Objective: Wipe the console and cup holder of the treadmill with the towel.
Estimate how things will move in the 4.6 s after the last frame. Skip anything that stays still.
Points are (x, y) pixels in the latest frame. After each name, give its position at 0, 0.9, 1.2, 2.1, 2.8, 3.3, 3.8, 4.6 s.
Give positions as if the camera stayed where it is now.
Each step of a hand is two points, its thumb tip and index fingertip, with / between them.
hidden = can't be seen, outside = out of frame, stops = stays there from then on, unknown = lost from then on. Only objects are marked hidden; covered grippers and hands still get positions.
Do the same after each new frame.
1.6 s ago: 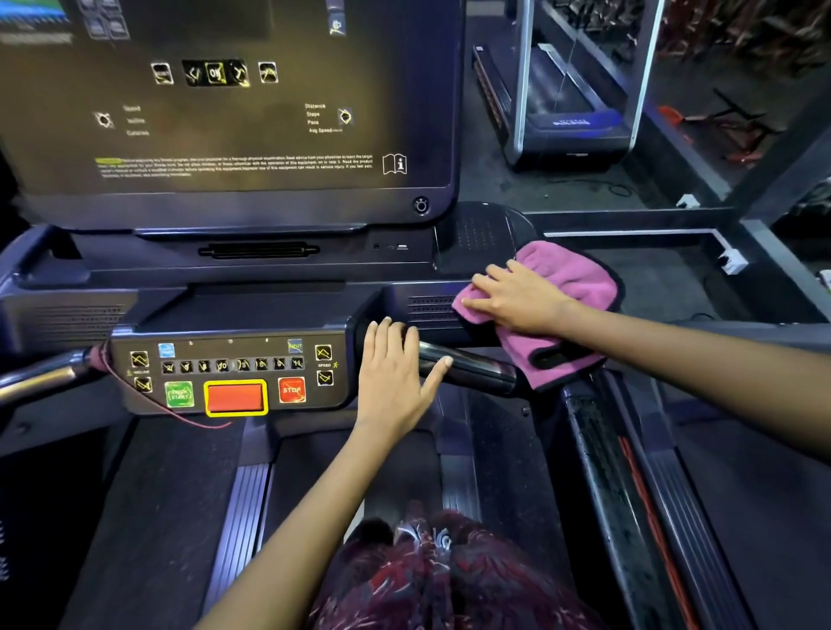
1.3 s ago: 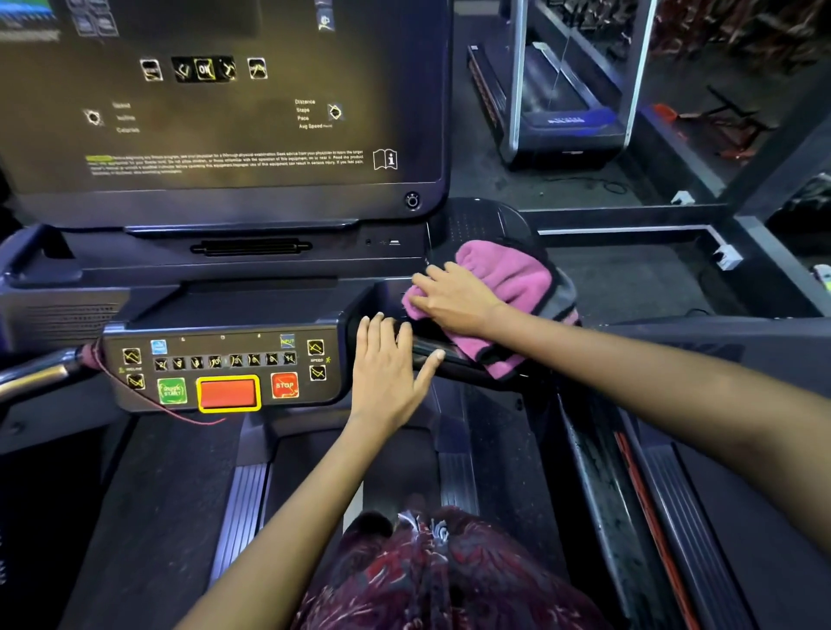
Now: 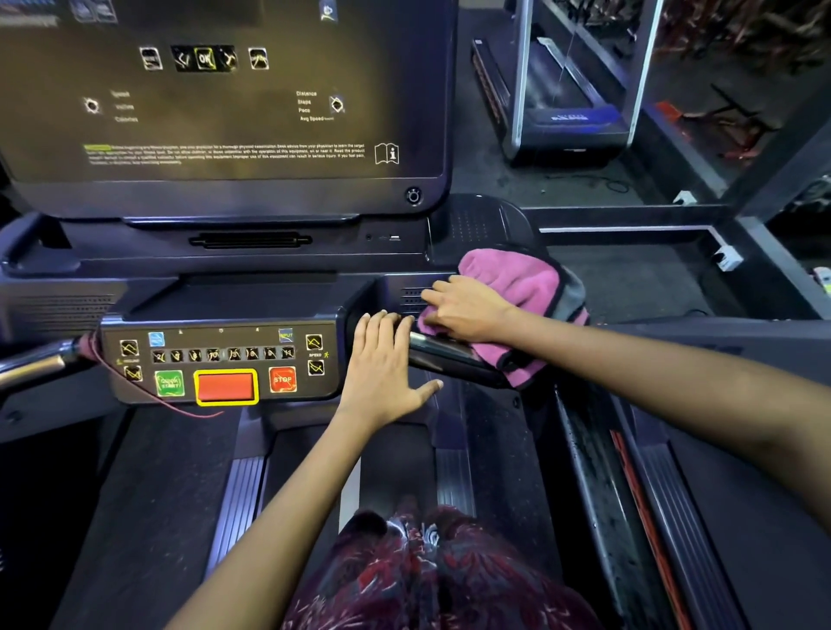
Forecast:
pink towel with black trim: (517, 307) (497, 299) (544, 300) (544, 291) (548, 291) (580, 354) (564, 331) (468, 386)
left hand: (441, 380)/(398, 334) (439, 383)/(400, 332) (434, 382)/(407, 319) (434, 382)/(408, 319) (425, 389)/(403, 327) (417, 390)/(399, 331) (411, 389)/(398, 332) (378, 388)/(369, 325)
right hand: (464, 337)/(467, 332) (436, 336)/(435, 331) (487, 314)/(474, 319) (497, 318)/(480, 316) (503, 298)/(479, 293) (508, 346)/(510, 337) (498, 339)/(497, 331) (408, 359)/(418, 323)

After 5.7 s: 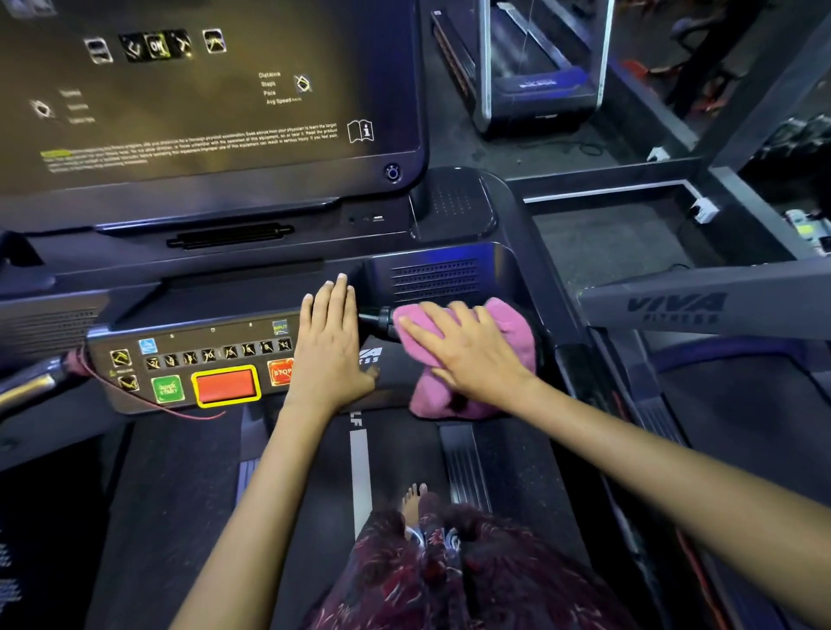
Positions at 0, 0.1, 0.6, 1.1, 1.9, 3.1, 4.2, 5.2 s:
pink towel with black trim: (467, 357) (483, 363) (496, 375) (510, 401) (450, 405) (654, 372) (581, 297) (557, 270)
left hand: (373, 366)/(345, 284) (374, 368)/(344, 282) (397, 351)/(366, 274) (409, 367)/(402, 304) (409, 361)/(405, 299) (437, 324)/(401, 323) (470, 299)/(448, 290) (489, 215)/(480, 196)
right hand: (438, 372)/(419, 315) (447, 365)/(436, 306) (457, 364)/(472, 318) (505, 356)/(517, 336) (476, 388)/(483, 373) (688, 328)/(688, 250) (519, 262)/(517, 249) (515, 234)/(515, 220)

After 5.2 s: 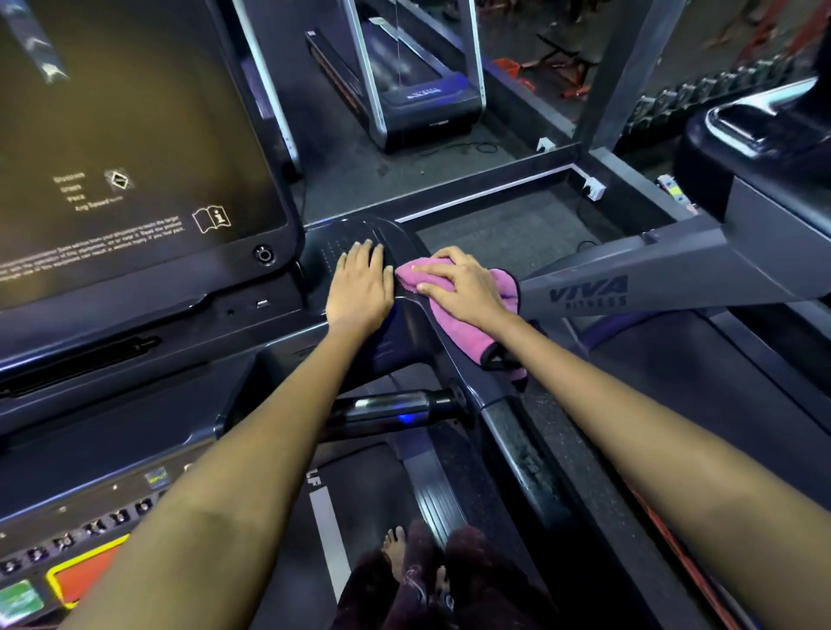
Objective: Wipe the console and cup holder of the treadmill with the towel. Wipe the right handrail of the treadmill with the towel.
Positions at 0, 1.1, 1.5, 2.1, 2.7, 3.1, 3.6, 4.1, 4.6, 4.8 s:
pink towel with black trim: (467, 309) (532, 407) (545, 442) (598, 514) (601, 515) (600, 526) (608, 541) (594, 624) (507, 561) (507, 583)
left hand: (387, 267)/(374, 246) (392, 277)/(381, 261) (461, 357)/(468, 332) (471, 365)/(472, 329) (476, 383)/(484, 349) (475, 380)/(484, 348) (477, 382)/(483, 349) (498, 395)/(480, 355) (527, 424)/(542, 398) (539, 434)/(556, 414)
right hand: (417, 282)/(415, 265) (479, 391)/(468, 362) (488, 425)/(478, 399) (531, 471)/(523, 439) (532, 444)/(537, 412) (532, 460)/(532, 425) (530, 471)/(528, 432) (515, 505)/(528, 495) (514, 483)/(550, 474) (521, 512)/(557, 500)

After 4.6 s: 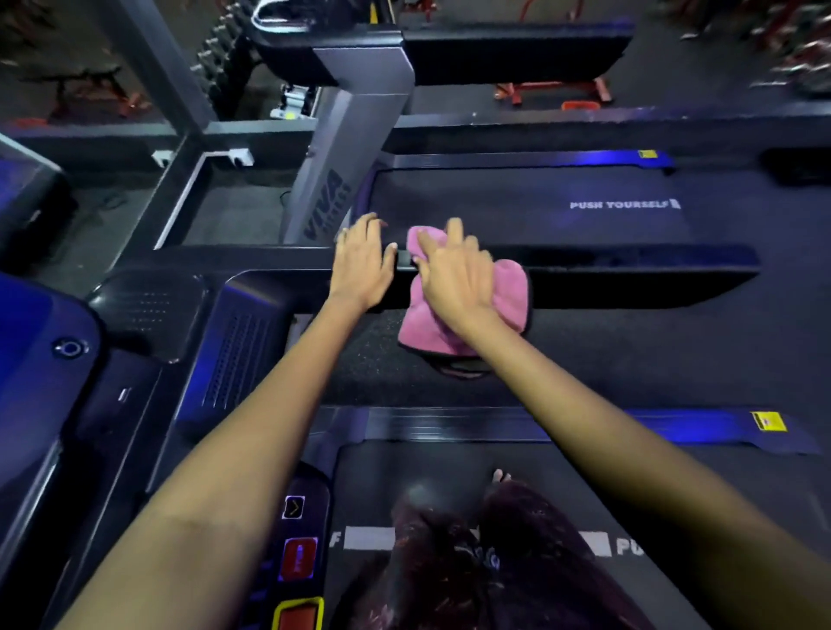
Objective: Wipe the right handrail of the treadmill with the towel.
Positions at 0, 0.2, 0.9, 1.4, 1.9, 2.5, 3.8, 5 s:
pink towel with black trim: (461, 301) (473, 312) (478, 309) (489, 313) (530, 312) (567, 321) (593, 328) (580, 315)
left hand: (390, 244)/(380, 228) (401, 242)/(395, 230) (417, 216)/(400, 221) (415, 233)/(389, 226) (475, 219)/(454, 215) (478, 223)/(450, 214) (478, 223)/(452, 218) (493, 220)/(486, 208)
right hand: (420, 265)/(426, 243) (439, 275)/(443, 252) (442, 251)/(442, 243) (457, 256)/(460, 247) (502, 256)/(508, 251) (537, 251)/(543, 246) (569, 257)/(570, 252) (563, 257)/(564, 254)

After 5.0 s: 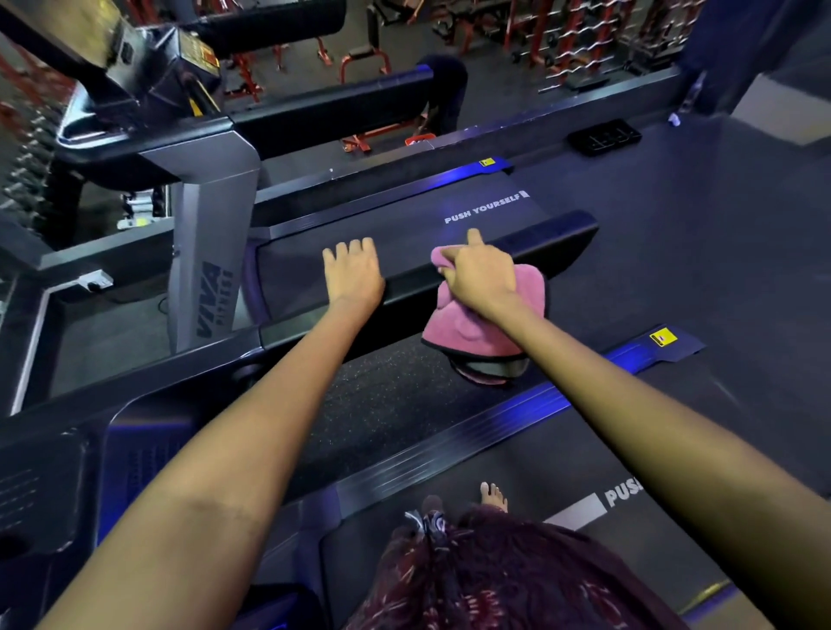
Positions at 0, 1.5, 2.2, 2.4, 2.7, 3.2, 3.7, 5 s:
pink towel with black trim: (483, 312) (526, 310) (540, 297) (560, 296) (541, 295) (563, 291) (582, 277) (594, 269)
left hand: (376, 258)/(366, 249) (429, 256)/(410, 251) (463, 244)/(443, 237) (464, 243)/(442, 233) stops
right hand: (448, 268)/(448, 265) (489, 267)/(492, 256) (506, 246)/(510, 242) (528, 241)/(533, 234) (507, 252)/(510, 245) (536, 244)/(540, 236) (554, 222)/(558, 220) (576, 225)/(582, 214)

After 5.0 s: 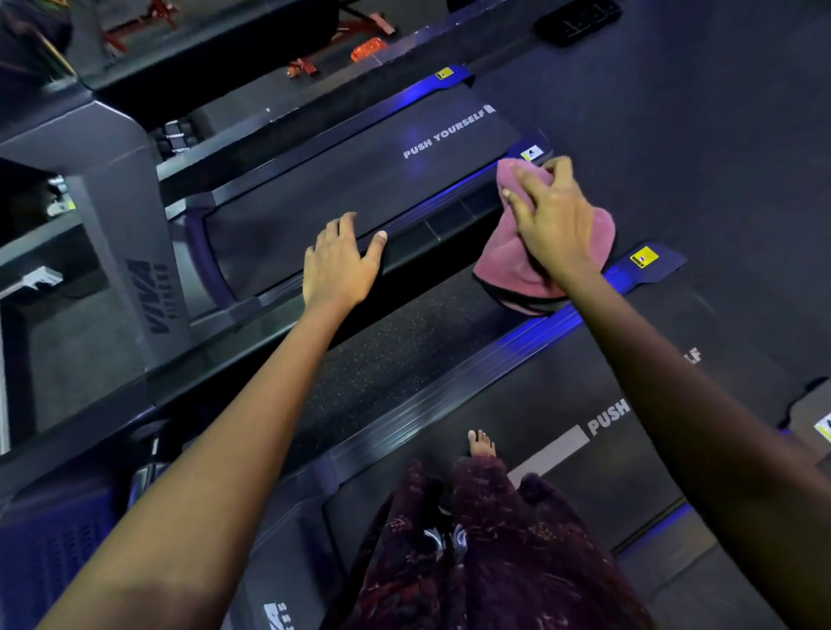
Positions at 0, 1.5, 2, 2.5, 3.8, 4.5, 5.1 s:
pink towel with black trim: (538, 242) (443, 297) (439, 305) (424, 312) (386, 341) (351, 368) (328, 377)
left hand: (379, 231)/(350, 212) (380, 232)/(358, 222) (378, 233)/(358, 220) (372, 231)/(359, 217) (203, 354)/(186, 356) (189, 371)/(189, 340) (122, 372)/(149, 359)
right hand: (510, 191)/(519, 171) (447, 264)/(466, 246) (446, 272)/(464, 251) (432, 275)/(451, 262) (377, 311)/(395, 289) (331, 357)/(319, 332) (299, 361)/(276, 340)

